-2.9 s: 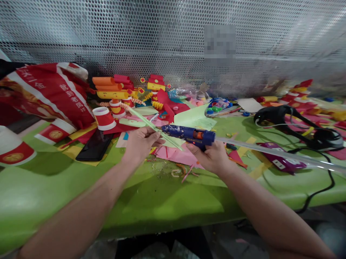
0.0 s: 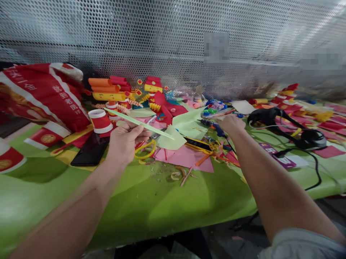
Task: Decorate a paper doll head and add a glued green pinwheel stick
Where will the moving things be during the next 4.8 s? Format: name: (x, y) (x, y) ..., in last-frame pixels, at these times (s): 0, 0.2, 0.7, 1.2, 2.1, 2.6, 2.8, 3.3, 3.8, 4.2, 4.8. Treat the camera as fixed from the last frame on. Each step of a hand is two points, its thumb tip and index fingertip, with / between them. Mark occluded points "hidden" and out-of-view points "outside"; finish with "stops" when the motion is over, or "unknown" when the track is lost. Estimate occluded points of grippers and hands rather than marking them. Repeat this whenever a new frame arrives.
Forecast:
thin rolled green paper stick: (141, 124) (142, 125) (152, 131) (151, 130) (150, 128) (149, 129) (149, 129) (149, 129) (158, 136) (161, 139) (171, 157)
left hand: (145, 126)/(143, 129) (147, 127)/(144, 129) (159, 134)/(156, 136) (161, 136)/(156, 137) (162, 134)/(155, 137) (162, 133)/(154, 134) (161, 134)/(155, 135) (162, 136)/(158, 137) (166, 141)/(162, 141) (170, 143)/(162, 145) (177, 156)/(169, 156)
right hand: (210, 119)/(217, 121) (193, 121)/(193, 121) (170, 147)/(171, 144) (171, 146)/(171, 147) (168, 154)/(170, 153) (174, 150)/(174, 151) (175, 161)/(175, 157) (173, 160)/(173, 155) (169, 161)/(168, 155) (169, 157)/(168, 157) (176, 143)/(172, 145)

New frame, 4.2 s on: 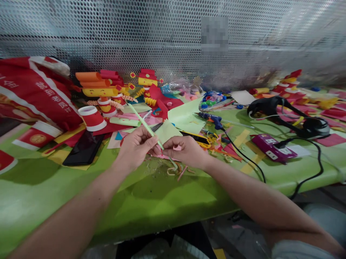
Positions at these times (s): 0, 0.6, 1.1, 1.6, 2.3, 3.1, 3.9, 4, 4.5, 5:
thin rolled green paper stick: (152, 135) (163, 154) (163, 169) (162, 169) (163, 170) (164, 171) (163, 173) (163, 173) (162, 172) (162, 169)
left hand: (161, 139)/(154, 141) (169, 152)/(161, 153) (169, 157)/(169, 161) (170, 157)/(168, 159) (173, 160)/(167, 162) (174, 161)/(168, 165) (174, 161)/(169, 165) (174, 161)/(169, 164) (173, 158)/(170, 160) (173, 156)/(171, 158)
right hand: (163, 153)/(161, 154) (168, 139)/(165, 140) (170, 146)/(166, 145) (169, 144)/(168, 145) (174, 134)/(172, 138) (184, 120)/(176, 129) (177, 132)/(175, 139) (178, 133)/(175, 139) (172, 141)/(171, 147) (171, 147)/(167, 147)

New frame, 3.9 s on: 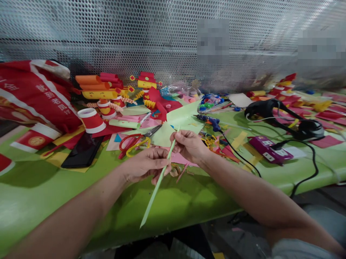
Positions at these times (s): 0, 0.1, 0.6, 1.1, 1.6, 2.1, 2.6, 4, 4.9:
thin rolled green paper stick: (162, 175) (162, 175) (161, 174) (161, 171) (161, 167) (160, 159) (162, 151) (170, 146) (179, 137)
left hand: (173, 163)/(167, 167) (173, 163)/(167, 166) (172, 160)/(168, 162) (171, 158)/(170, 160) (172, 156)/(167, 162) (167, 150)/(165, 158) (167, 152)/(163, 159) (169, 151)/(167, 161) (169, 152)/(165, 163)
right hand: (176, 134)/(174, 141) (176, 136)/(173, 141) (171, 143)/(170, 149) (170, 150)/(166, 150) (167, 148)/(166, 148) (166, 143)/(168, 145) (170, 135)/(172, 138) (174, 131)/(174, 136) (186, 115)/(188, 122)

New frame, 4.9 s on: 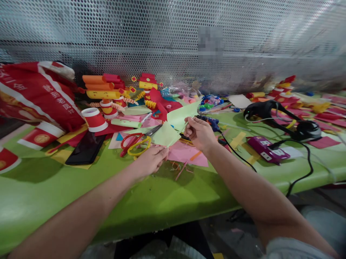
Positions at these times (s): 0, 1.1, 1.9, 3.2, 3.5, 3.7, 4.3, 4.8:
thin rolled green paper stick: (178, 136) (167, 146) (146, 122) (122, 117) (124, 118) (124, 117) (138, 125) (150, 132)
green and pink paper doll head: (126, 122) (126, 122) (126, 122) (116, 122) (117, 122) (121, 121) (146, 123) (151, 121)
left hand: (169, 150)/(165, 161) (170, 151)/(167, 156) (156, 136)/(154, 138) (123, 132)/(122, 126) (124, 130)/(123, 125) (120, 128)/(119, 124) (125, 125)/(130, 125) (138, 126)/(132, 120)
right hand: (186, 115)/(188, 121) (165, 137)/(166, 143) (160, 142)/(163, 139) (126, 125)/(126, 124) (126, 125)/(126, 122) (130, 123)/(130, 121) (159, 134)/(159, 133) (171, 136)/(168, 136)

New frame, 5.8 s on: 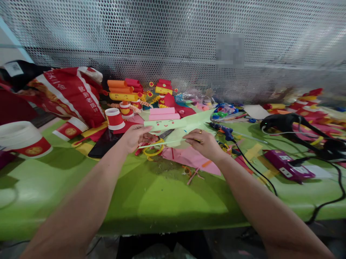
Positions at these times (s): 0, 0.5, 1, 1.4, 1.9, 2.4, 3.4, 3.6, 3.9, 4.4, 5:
thin rolled green paper stick: (165, 142) (165, 134) (170, 128) (172, 128) (172, 131) (171, 130) (171, 130) (170, 127) stops
green and pink paper doll head: (162, 120) (159, 119) (173, 128) (175, 128) (175, 129) (174, 128) (174, 128) (171, 124) stops
left hand: (153, 128)/(157, 131) (148, 128)/(152, 126) (161, 137)/(163, 138) (162, 137)/(164, 138) (164, 138)/(165, 138) (161, 128)/(158, 133) (162, 129)/(157, 125) (159, 126)/(154, 122) (159, 126)/(154, 122) stops
right hand: (186, 139)/(181, 140) (189, 139)/(187, 138) (191, 132)/(193, 133) (191, 132)/(194, 134) (189, 134)/(190, 135) (190, 134)/(190, 136) (189, 133)/(191, 134) (197, 127)/(196, 127) (193, 130)/(192, 129) (195, 128)/(194, 127) (196, 128)/(194, 129)

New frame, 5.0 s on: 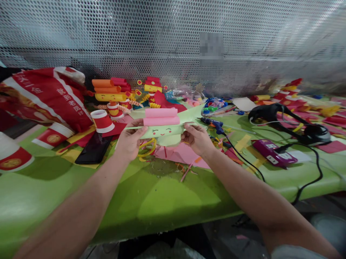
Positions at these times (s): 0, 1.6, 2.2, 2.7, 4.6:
thin rolled green paper stick: (160, 126) (162, 112) (151, 137) (146, 136) (153, 151)
green and pink paper doll head: (162, 124) (142, 128) (147, 131) stops
left hand: (148, 128)/(144, 120) (133, 122)/(126, 117) (165, 141)/(164, 143) (168, 146)/(167, 156) (162, 145)/(166, 137)
right hand: (184, 125)/(184, 127) (184, 123)/(185, 128) (169, 139)/(169, 141) (173, 139)/(172, 137) unknown

